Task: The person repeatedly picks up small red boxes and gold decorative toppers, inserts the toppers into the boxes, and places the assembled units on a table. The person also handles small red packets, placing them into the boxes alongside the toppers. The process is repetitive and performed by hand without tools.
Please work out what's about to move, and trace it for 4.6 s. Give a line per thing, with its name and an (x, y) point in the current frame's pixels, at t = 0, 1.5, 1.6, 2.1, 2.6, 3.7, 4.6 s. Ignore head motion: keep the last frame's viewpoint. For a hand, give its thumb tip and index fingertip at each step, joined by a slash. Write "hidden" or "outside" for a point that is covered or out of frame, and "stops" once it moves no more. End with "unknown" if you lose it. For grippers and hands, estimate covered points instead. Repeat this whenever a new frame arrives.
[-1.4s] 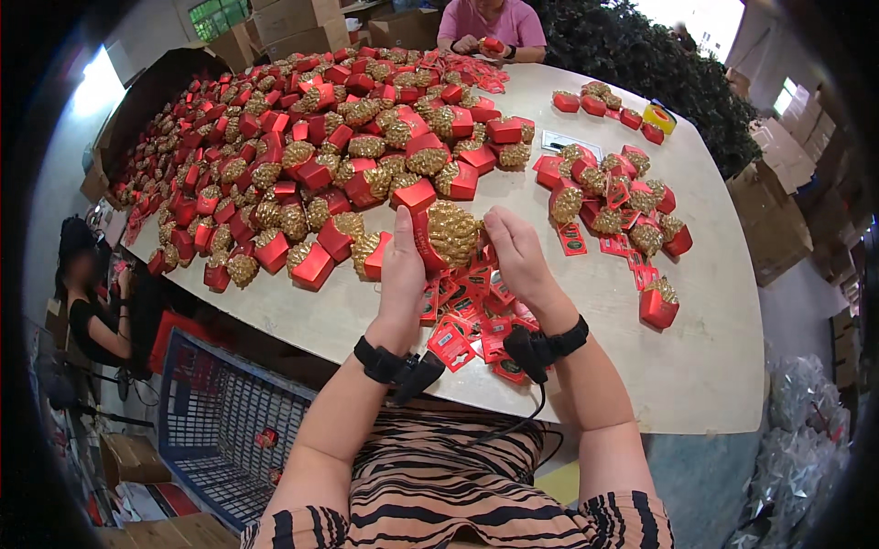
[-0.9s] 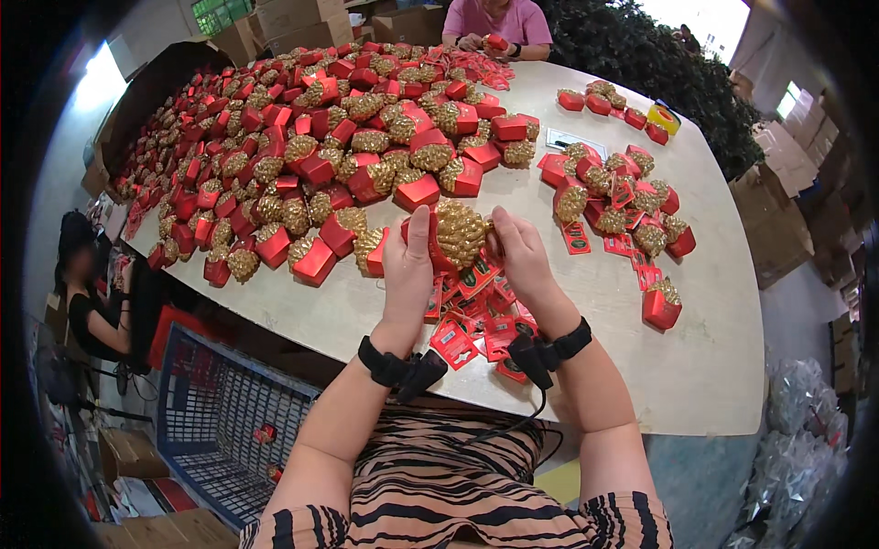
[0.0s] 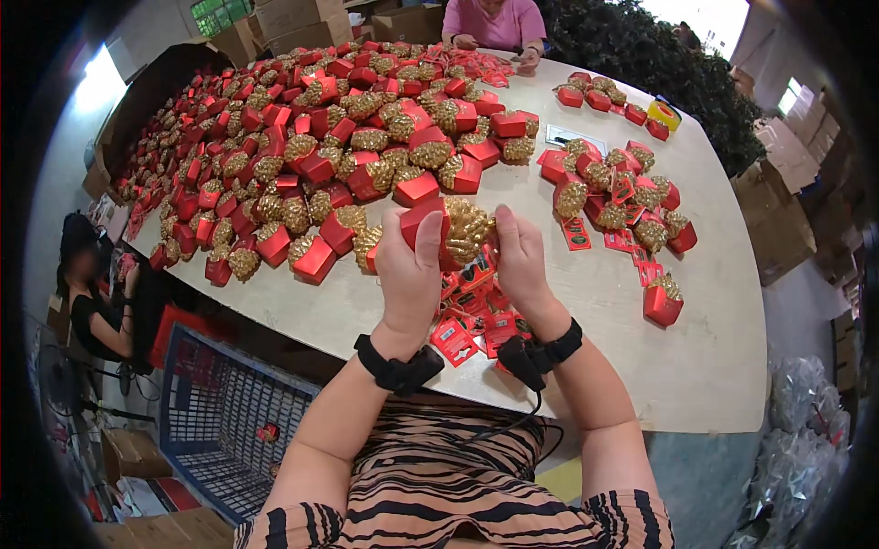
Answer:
red and gold fries-box ornament: (448, 231) (473, 222) (477, 225) (436, 246) (555, 163) hidden hidden
red hang tag with string: (474, 272) hidden hidden hidden (556, 206) hidden hidden
left hand: (437, 214)/(421, 217) (477, 229)/(437, 218) (480, 231)/(435, 223) (468, 246)/(416, 229) (405, 235)/(390, 218) (497, 261)/(490, 237) (504, 210)/(493, 211)
right hand: (502, 206)/(494, 241) (539, 195)/(518, 218) (546, 199)/(525, 205) (492, 216)/(482, 246) (602, 167)/(585, 188) (522, 237)/(516, 226) (489, 226)/(476, 222)

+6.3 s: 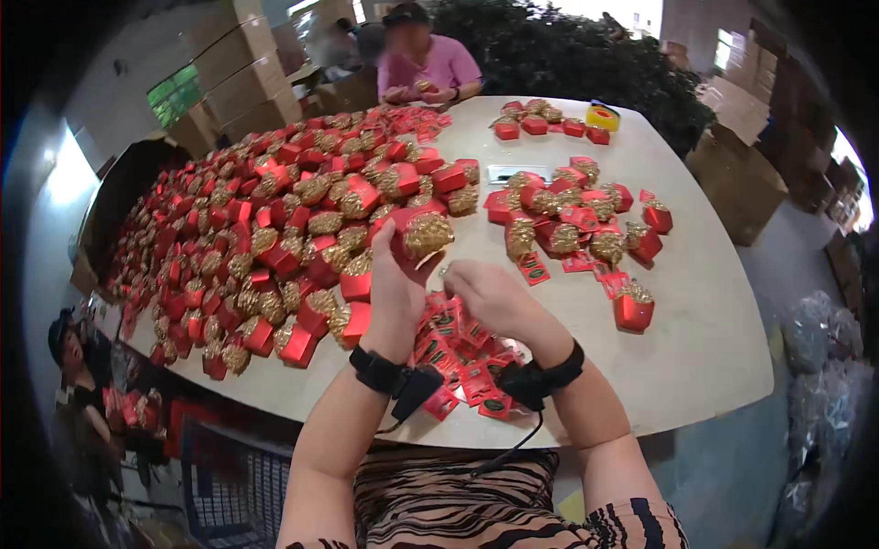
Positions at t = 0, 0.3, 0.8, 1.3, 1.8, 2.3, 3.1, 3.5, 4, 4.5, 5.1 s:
red and gold fries-box ornament: (422, 232) (406, 247) (403, 240) (432, 232) (429, 229) (439, 224) (436, 235) (444, 234) (445, 255) (438, 258) (424, 276)
red hang tag with string: (470, 327) (472, 331) (473, 307) (474, 284) (476, 282) (491, 279) (495, 283) (497, 285) (494, 293) (491, 302) hidden
left hand: (389, 224)/(404, 215) (381, 228)/(397, 224) (386, 237)/(406, 228) (403, 231)/(406, 224) (410, 234)/(395, 213) (415, 237)/(386, 216) (402, 250)/(381, 221) (409, 247)/(382, 220) (421, 260)/(384, 244) (423, 265)/(379, 241) (412, 274)/(359, 251)
right hand: (448, 282)/(455, 290) (449, 268)/(454, 281) (456, 264)/(458, 267) (479, 247)/(464, 249) (486, 246)/(473, 246) (504, 242)/(500, 229) (509, 239)/(497, 229) (524, 230)/(516, 219) (520, 249)/(507, 232) (510, 245)/(485, 233) (477, 258)/(451, 264)

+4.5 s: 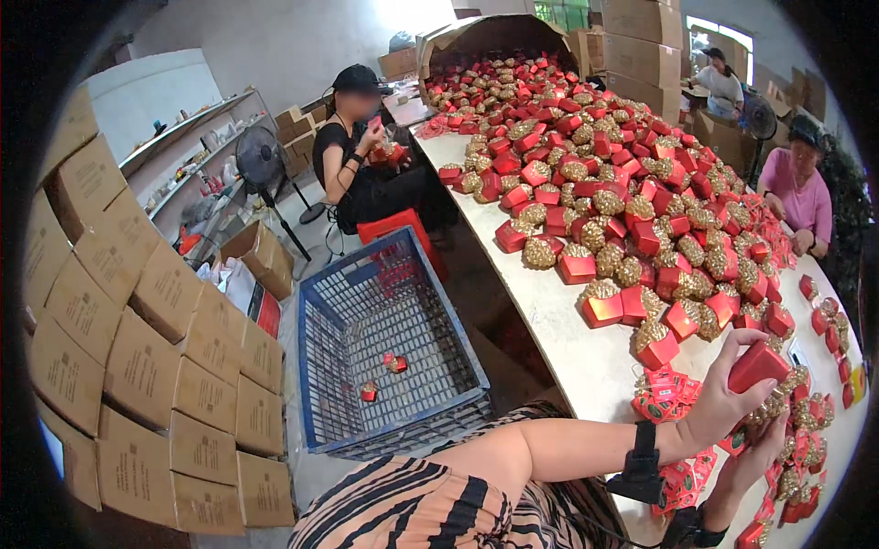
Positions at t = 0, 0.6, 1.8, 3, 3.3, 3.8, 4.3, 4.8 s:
red and gold fries-box ornament: (760, 382) (750, 384) (729, 368) (719, 370) (793, 392) hidden hidden hidden
red hang tag with string: (736, 439) hidden (712, 418) (703, 424) (761, 443) hidden hidden hidden
red hang tag with string: hidden hidden hidden hidden hidden hidden (680, 383) (721, 361)
left hand: (769, 384)/(763, 336) (755, 379)/(755, 330) (737, 375)/(738, 334) (724, 389)/(729, 347) (717, 376)/(719, 345) (687, 388)/(700, 367) (667, 389)/(691, 375) (723, 351)/(723, 345)
right hand: (783, 420)/(778, 394) (772, 409)/(754, 391) (755, 384)/(735, 406) (750, 383)/(724, 404) (806, 405)/(794, 413) (767, 408)/(771, 403) (730, 406)/(732, 403) (714, 398)/(737, 369)

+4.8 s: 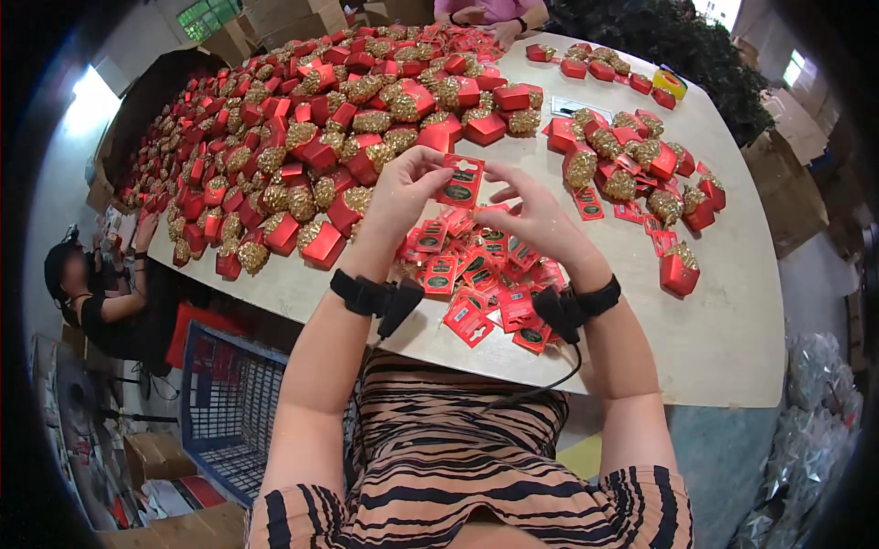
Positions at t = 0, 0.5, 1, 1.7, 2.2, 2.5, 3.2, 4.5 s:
red and gold fries-box ornament: (378, 231) (378, 231) (378, 231) (378, 231) (382, 193) (441, 167) (452, 183) hidden
red hang tag with string: (460, 181) (461, 160) (481, 186) (467, 217) (501, 210) (508, 171) (496, 223) hidden
left hand: (452, 173)/(449, 167) (439, 153)/(440, 152) (454, 183)/(447, 180) (457, 210)/(456, 195) (392, 227)/(381, 173) (415, 159)/(437, 147) (447, 182)/(427, 155) (431, 223)/(423, 201)
right hand: (480, 217)/(484, 172) (480, 199)/(470, 189) (514, 173)/(512, 155) (491, 184)/(484, 184) (519, 166)/(503, 183) (512, 177)/(506, 194) (516, 176)/(503, 189) (562, 159)/(564, 146)

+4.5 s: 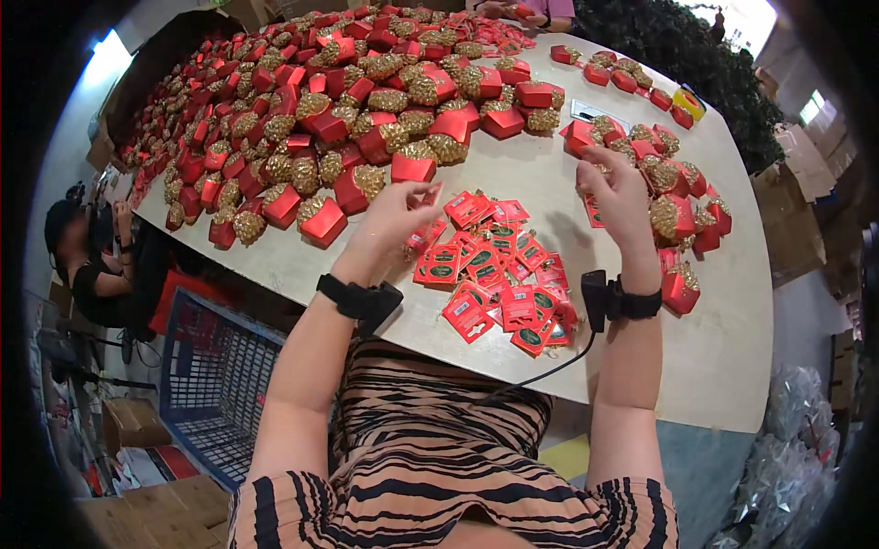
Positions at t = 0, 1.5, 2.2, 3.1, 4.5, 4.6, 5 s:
red and gold fries-box ornament: (413, 163) hidden hidden hidden (419, 156) (441, 166) (464, 185)
red hang tag with string: hidden hidden hidden (489, 217) (522, 193) (535, 187) (505, 217)
left hand: (440, 212)/(433, 188) (462, 165)/(458, 147) (472, 172)/(467, 181) (483, 184)/(487, 178) (377, 149)/(411, 147) (414, 150)/(434, 149) (440, 165)/(458, 164)
right hand: (583, 165)/(585, 153) (486, 186)/(490, 171) (484, 187)/(472, 180) (498, 196)/(479, 196) (542, 179)/(530, 193) (547, 177)/(539, 184) (522, 178)/(519, 186)

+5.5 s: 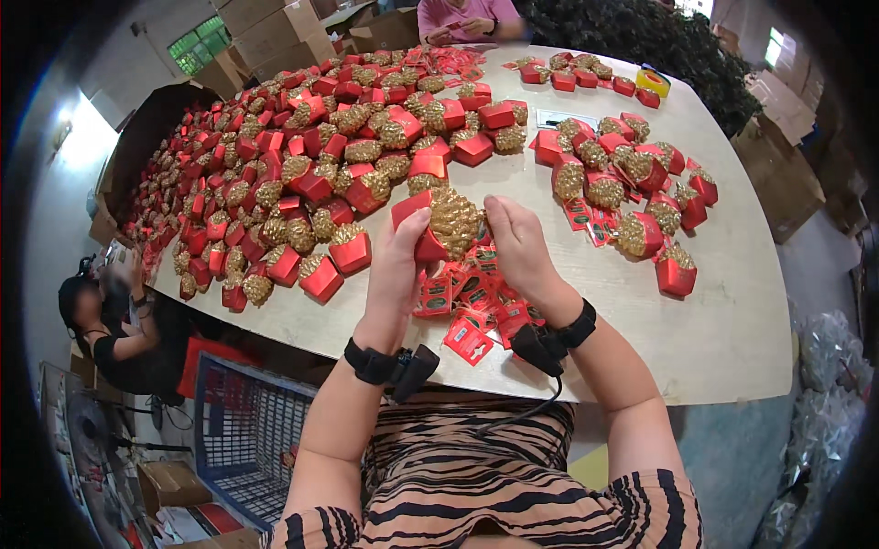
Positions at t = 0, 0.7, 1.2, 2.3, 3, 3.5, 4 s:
red and gold fries-box ornament: (437, 224) (432, 214) (394, 224) (404, 227) (436, 221) (433, 223) (433, 235)
red hang tag with string: (482, 258) (475, 239) hidden (459, 237) (488, 231) (484, 245) (483, 256)
left hand: (420, 209)/(432, 206) (432, 216)/(418, 191) (377, 234)/(370, 203) (385, 232)/(384, 206) (419, 209)/(428, 195) (431, 217)/(425, 204) (433, 231)/(419, 216)
right hand: (489, 200)/(489, 222) (484, 200)/(483, 229) (464, 212)/(469, 213) (454, 210)/(451, 232) (493, 190)/(506, 224) (484, 199)/(491, 234) (478, 202)/(478, 234)

